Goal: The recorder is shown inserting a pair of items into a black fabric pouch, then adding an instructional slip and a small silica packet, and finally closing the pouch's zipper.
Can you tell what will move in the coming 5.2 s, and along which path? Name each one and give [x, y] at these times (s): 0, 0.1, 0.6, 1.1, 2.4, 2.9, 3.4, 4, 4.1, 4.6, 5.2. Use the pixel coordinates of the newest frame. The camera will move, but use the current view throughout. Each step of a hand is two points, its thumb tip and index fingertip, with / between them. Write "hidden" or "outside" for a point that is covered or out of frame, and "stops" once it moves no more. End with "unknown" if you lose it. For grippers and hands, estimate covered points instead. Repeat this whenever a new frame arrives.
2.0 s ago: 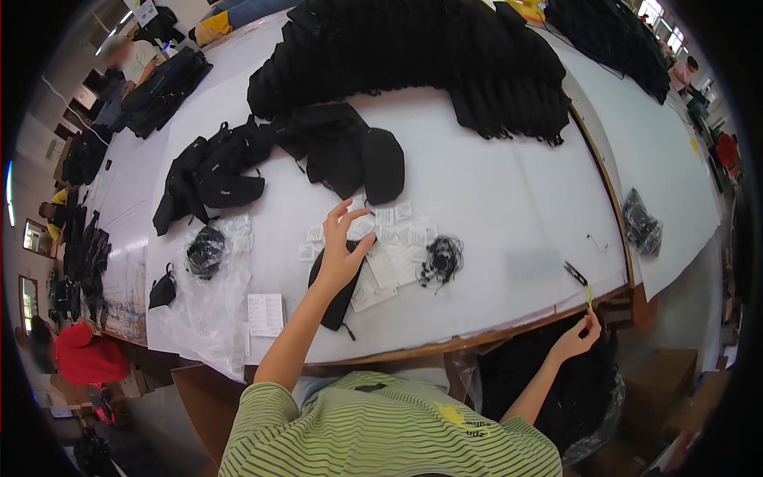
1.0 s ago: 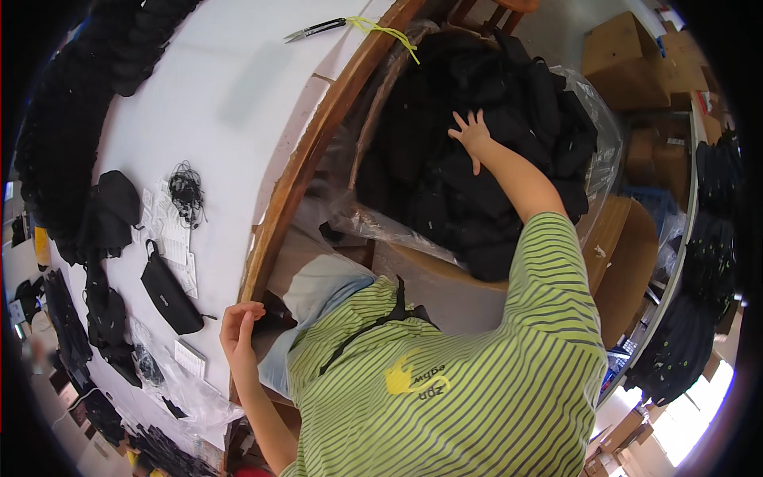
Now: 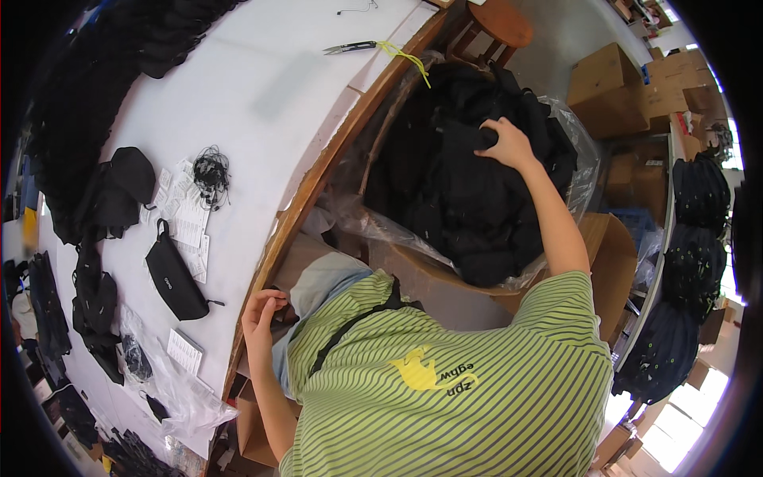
bunch of black pouches: [479, 167] [492, 155] [85, 222] [91, 267] [107, 282] [122, 275] stops
black zip pouch with logo: hidden hidden hidden hidden [96, 285] [195, 324] [190, 325] [157, 282] stops
stack of white instruction slips: [184, 351] [184, 351] [184, 351] [184, 351] [184, 351] [184, 351] [183, 353] [183, 355] [173, 363] stops
left hand: [274, 299]/[278, 294] [269, 301]/[274, 297] [225, 329]/[227, 323] [153, 378]/[151, 373] [89, 298]/[87, 288] [119, 287]/[105, 277] [181, 351]/[166, 347] [197, 355]/[184, 361] [182, 374]/[174, 379] [175, 327]/[158, 333] [185, 340]/[176, 331]
right hand: [482, 154]/[485, 132] [496, 127]/[505, 105] [125, 120]/[136, 60] [106, 198]/[107, 181] [70, 228]/[75, 229] [115, 230]/[104, 209] [204, 318]/[186, 300] [116, 275]/[110, 233] [126, 266]/[117, 231] [173, 230]/[166, 223] [237, 203]/[229, 202]

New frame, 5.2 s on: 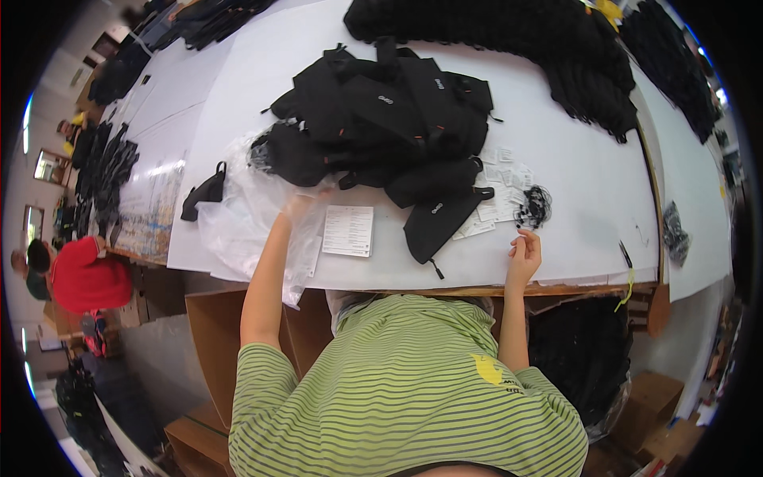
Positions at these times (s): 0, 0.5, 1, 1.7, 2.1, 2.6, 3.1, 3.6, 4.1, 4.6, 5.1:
clear plastic bag: [253, 224] [253, 224] [253, 224] [253, 224] [253, 224] [247, 213] [255, 232] [260, 238] stops
handful of silica packets: hidden [269, 208] [237, 199] [500, 150] [508, 157] stops
stack of white instruction slips: [348, 230] [348, 230] [348, 230] [348, 230] [348, 230] [348, 230] [348, 230] [365, 215] [358, 232] [355, 236] [367, 245]
black card and white slip pair: hidden hidden hidden hidden hidden hidden hidden hidden hidden [339, 227] [323, 230]
left hand: [317, 202]/[315, 185] [285, 215]/[278, 199] [247, 195]/[238, 195] [499, 185]/[506, 163] [231, 278]/[219, 288] [200, 204]/[207, 216] [291, 251]/[283, 245] [365, 216]/[332, 195] [352, 231]/[322, 203] [336, 239]/[318, 227] [314, 240]/[304, 222]
right hand: [520, 238]/[518, 231] [507, 236]/[503, 231] [507, 235]/[503, 233] [496, 237]/[494, 233] [504, 235]/[500, 232] [502, 236]/[497, 232] [502, 235]/[498, 232] [486, 221]/[490, 211] [470, 225]/[474, 207] [517, 225]/[521, 219] [548, 209]/[549, 199]

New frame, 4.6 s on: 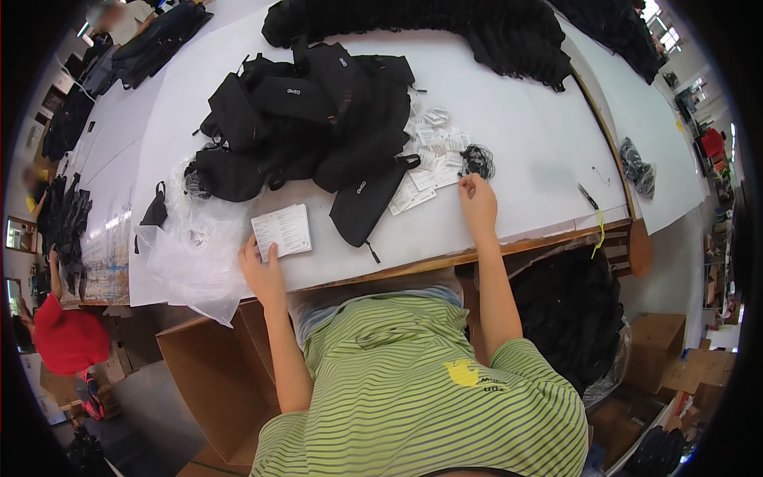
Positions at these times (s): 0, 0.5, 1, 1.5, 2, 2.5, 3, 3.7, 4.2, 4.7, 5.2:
black card and white slip pair: [277, 233] [260, 238] [280, 244] [342, 244] [355, 263] [367, 282] [373, 289] [387, 257] [378, 245] [396, 227] [409, 245]
black zip pouch with loop: [337, 74] [337, 74] [337, 74] [337, 74] [337, 74] [337, 74] [337, 74] [337, 74] [337, 74] [337, 77] [373, 162]
black tag string: [469, 174] [472, 161] [423, 224] [393, 229] [374, 239] [372, 258] [393, 262] [401, 231] [385, 228] [410, 236] [399, 215]
left hand: [276, 246]/[257, 238] [252, 249]/[241, 234] [302, 243]/[281, 231] [359, 249]/[344, 228] [364, 259]/[363, 242] [366, 260]/[366, 256] [347, 131]/[333, 127] [393, 257]/[388, 243] [382, 231]/[378, 226] [346, 119]/[333, 124] [387, 221]/[391, 210]
right hand: [461, 188]/[463, 182] [482, 155]/[480, 145] [425, 234]/[429, 225] [393, 235]/[399, 234] [379, 244]/[383, 236] [378, 261]/[381, 257] [391, 244]/[392, 246] [419, 213]/[412, 215] [392, 233]/[387, 230] [409, 228]/[406, 229] [399, 225]/[399, 220]

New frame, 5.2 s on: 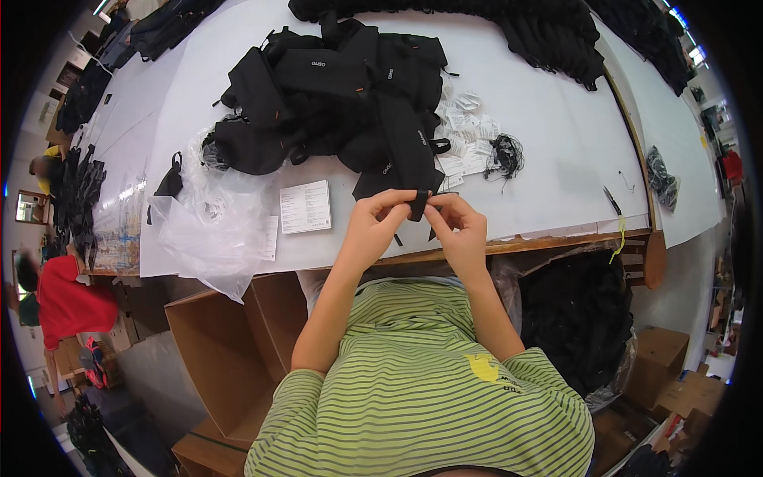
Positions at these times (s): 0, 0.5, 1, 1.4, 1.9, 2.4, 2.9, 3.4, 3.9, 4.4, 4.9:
black card and white slip pair: [434, 231] [425, 215] [427, 218] [429, 216] [428, 220] [447, 278] [456, 274] [444, 275] [445, 275] [443, 278] [430, 282]
black zip pouch with loop: [405, 143] [398, 152] [393, 155] [396, 162] [394, 160] [417, 201] [407, 210] [404, 212] [398, 218] [393, 225] [377, 225]
black tag string: [427, 200] [409, 205] [431, 218] [422, 233] [421, 236] [448, 254] hidden hidden hidden hidden hidden
left hand: [415, 205]/[419, 194] [394, 206]/[391, 203] [414, 226]/[410, 222] [423, 237]/[420, 232] [424, 242]/[420, 235] [406, 213]/[408, 199] [394, 225]/[408, 206] [395, 230]/[407, 210] [388, 244]/[399, 233] [384, 241]/[389, 223] [373, 248]/[384, 235]
right hand: [426, 210]/[426, 205] [423, 219]/[423, 207] [449, 214]/[448, 207] [441, 223]/[441, 215] [438, 216]/[437, 203] [430, 185]/[427, 173] [436, 199]/[428, 188] [428, 211]/[421, 197] [425, 205]/[416, 194] [414, 220]/[400, 205] [413, 235]/[399, 226]

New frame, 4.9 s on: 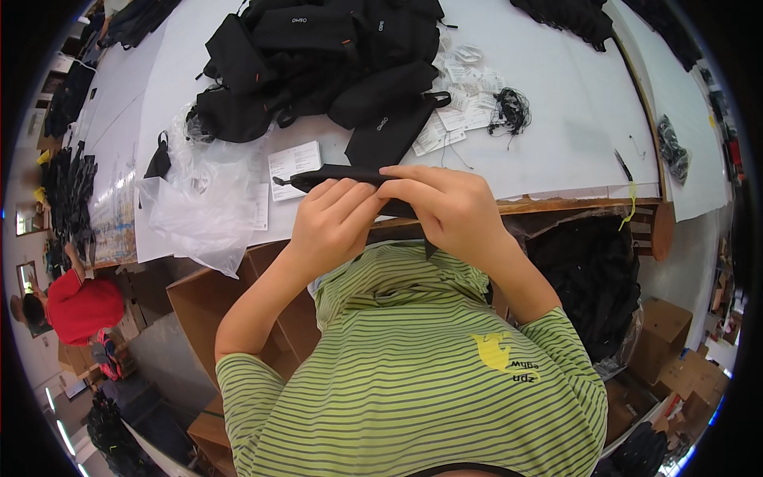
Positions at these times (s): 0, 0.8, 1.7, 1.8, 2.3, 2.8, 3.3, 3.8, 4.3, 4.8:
black card and white slip pair: [430, 248] [461, 231] [484, 234] [511, 232] [471, 138] [448, 138] [405, 187] hidden hidden hidden
black zip pouch with loop: [364, 186] [385, 238] [365, 240] [370, 245] [386, 246] [392, 247] [407, 223] [417, 234] [445, 223] [420, 168]
small silica packet: hidden hidden hidden hidden hidden hidden hidden hidden [435, 133] [421, 159]
left hand: [367, 211]/[379, 195] [379, 265]/[377, 252] [347, 257]/[343, 247] [347, 260]/[343, 250] [372, 270]/[367, 259] [377, 271]/[374, 259] [388, 245]/[389, 230] [433, 196]/[434, 188] [430, 145]/[434, 133] [338, 172]/[296, 142]
right hand: [410, 195]/[393, 185] [443, 233]/[428, 204] [483, 235]/[475, 206] [516, 222]/[497, 193] [477, 140]/[469, 164] [458, 141]/[445, 161] [422, 196]/[434, 201] [436, 260]/[447, 248] [474, 239]/[488, 228] [467, 209]/[478, 193]

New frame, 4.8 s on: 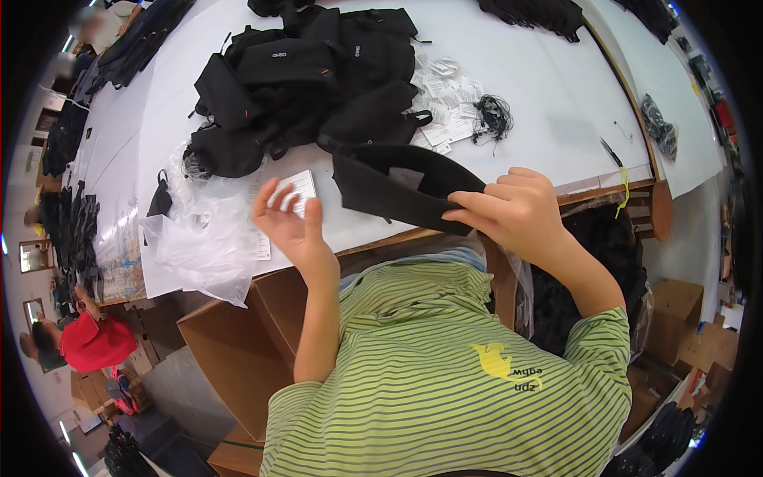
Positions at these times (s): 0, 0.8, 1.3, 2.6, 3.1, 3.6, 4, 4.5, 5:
black zip pouch with loop: [405, 187] [334, 198] [366, 213] [365, 180] [503, 51] [501, 69] stops
black card and white slip pair: hidden hidden hidden hidden [289, 201] [281, 203] [282, 203] [370, 214] [369, 219]
black tag string: hidden hidden hidden hidden hidden [450, 168] [449, 162] [390, 180] [385, 190]
left hand: [328, 200]/[287, 175] [325, 196]/[327, 181] [372, 205]/[365, 183] [331, 192]/[311, 182] [287, 205]/[254, 199] [278, 204]/[258, 206] [276, 205]/[267, 205] [387, 214]/[371, 198] [375, 214]/[368, 210]
right hand: [455, 220]/[464, 204] [400, 173]/[386, 188] [394, 164]/[398, 155] [418, 188]/[417, 169] [528, 83]/[533, 74] [458, 155]/[462, 147] [452, 177]/[458, 171] [398, 181]/[392, 157] [391, 199]/[385, 174]

